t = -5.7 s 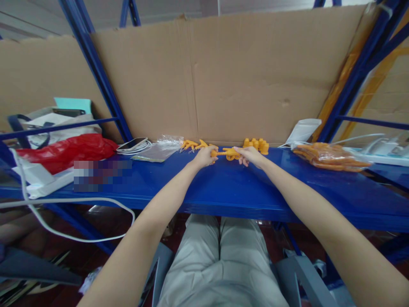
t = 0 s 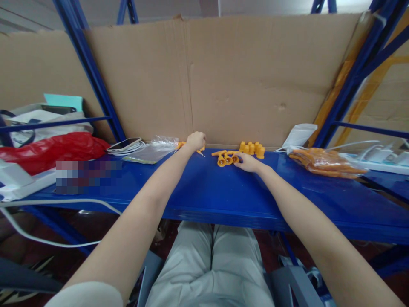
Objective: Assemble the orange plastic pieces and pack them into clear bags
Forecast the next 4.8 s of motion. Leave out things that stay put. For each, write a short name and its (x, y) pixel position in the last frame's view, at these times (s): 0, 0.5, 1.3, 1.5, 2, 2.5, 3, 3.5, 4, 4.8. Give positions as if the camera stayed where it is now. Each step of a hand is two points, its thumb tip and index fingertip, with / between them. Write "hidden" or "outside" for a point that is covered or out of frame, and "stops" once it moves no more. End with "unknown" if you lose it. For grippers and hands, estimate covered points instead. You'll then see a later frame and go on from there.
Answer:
orange T-handle corkscrew: (202, 143) (193, 161) (197, 165) (197, 164) (200, 154) (201, 154) (205, 155) stops
orange plastic sleeve: (261, 153) (261, 153) (261, 152) (261, 151) (259, 153) (253, 156) (233, 155) (233, 155) (232, 154) (228, 153)
left hand: (202, 141)/(205, 142) (204, 159)/(205, 158) (194, 168)/(194, 168) (194, 167)/(195, 166) (197, 158)/(197, 155) (201, 158)/(200, 153) (205, 157)/(205, 153) stops
right hand: (235, 163)/(230, 157) (243, 153)/(239, 150) (258, 155)/(261, 148) (259, 155)/(261, 150) (260, 150)/(262, 147) (248, 160)/(250, 158) (234, 158)/(229, 149) (237, 158)/(232, 150) (237, 157)/(231, 150) (231, 155)/(227, 145)

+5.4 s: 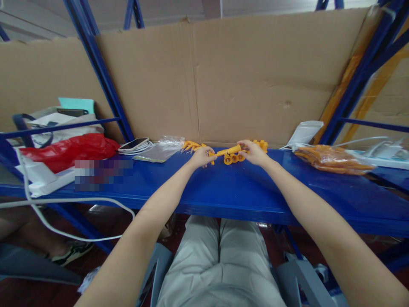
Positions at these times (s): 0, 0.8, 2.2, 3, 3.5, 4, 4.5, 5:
right hand: (239, 152)/(233, 144) (235, 150)/(236, 153) (237, 142)/(240, 159) (233, 151)/(234, 153) (233, 150)/(234, 151) (236, 142)/(241, 158) (236, 143)/(239, 158) (232, 150)/(234, 152)

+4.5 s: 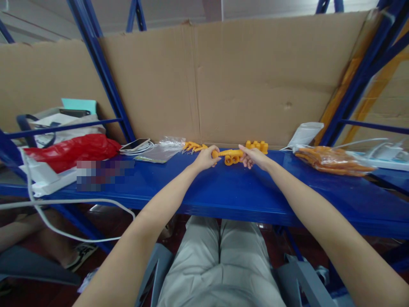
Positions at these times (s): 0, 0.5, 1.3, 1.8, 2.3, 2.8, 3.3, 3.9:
orange T-handle corkscrew: (217, 154) (216, 154) (217, 152) (220, 156) (222, 155) (222, 153) (214, 145) (217, 152)
orange plastic sleeve: (235, 153) (234, 151) (235, 150) (237, 153) (238, 152) (239, 151) (225, 155) (221, 160)
left hand: (220, 159)/(218, 154) (218, 158)/(217, 153) (220, 156)/(218, 151) (228, 160)/(223, 154) (230, 159)/(225, 154) (226, 157)/(225, 152) (211, 148)/(217, 145) (212, 153)/(219, 153)
right hand: (236, 144)/(240, 159) (233, 151)/(234, 152) (236, 141)/(242, 155) (242, 141)/(243, 151) (246, 141)/(243, 151) (246, 143)/(244, 153) (228, 146)/(232, 159) (252, 150)/(249, 154)

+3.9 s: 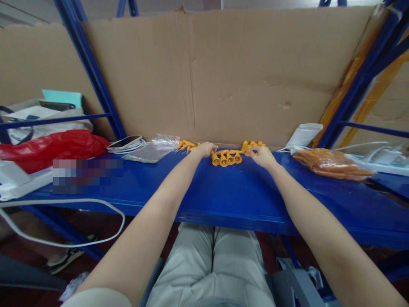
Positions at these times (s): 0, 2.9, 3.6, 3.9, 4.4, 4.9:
orange T-handle corkscrew: hidden (195, 145) (202, 151) (204, 161) (199, 161) (200, 160)
left hand: (207, 153)/(214, 153) (193, 152)/(198, 150) (201, 155)/(203, 155) (204, 163)/(208, 160) (192, 163)/(200, 159) (196, 162)/(199, 162)
right hand: (249, 151)/(246, 154) (262, 150)/(257, 152) (260, 152)/(256, 154) (259, 152)/(255, 154) (255, 153)/(251, 146) (247, 153)/(244, 147)

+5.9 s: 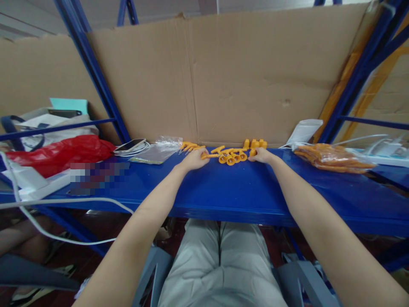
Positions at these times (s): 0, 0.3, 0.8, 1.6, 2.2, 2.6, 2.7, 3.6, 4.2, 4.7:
orange plastic sleeve: (253, 154) (253, 155) (253, 155) (246, 154) (239, 155) (242, 153) (244, 152) (241, 153) (238, 152) (235, 152)
left hand: (208, 159)/(208, 157) (208, 158)/(208, 156) (210, 157)/(209, 156) (216, 157)/(214, 156) stops
right hand: (247, 157)/(250, 156) (247, 159)/(251, 158) (249, 160)/(249, 158) (242, 158)/(234, 155) (237, 159)/(230, 154) (242, 157)/(238, 150) (244, 156)/(240, 150) (242, 156)/(236, 146) (239, 156)/(235, 143) (240, 156)/(229, 144)

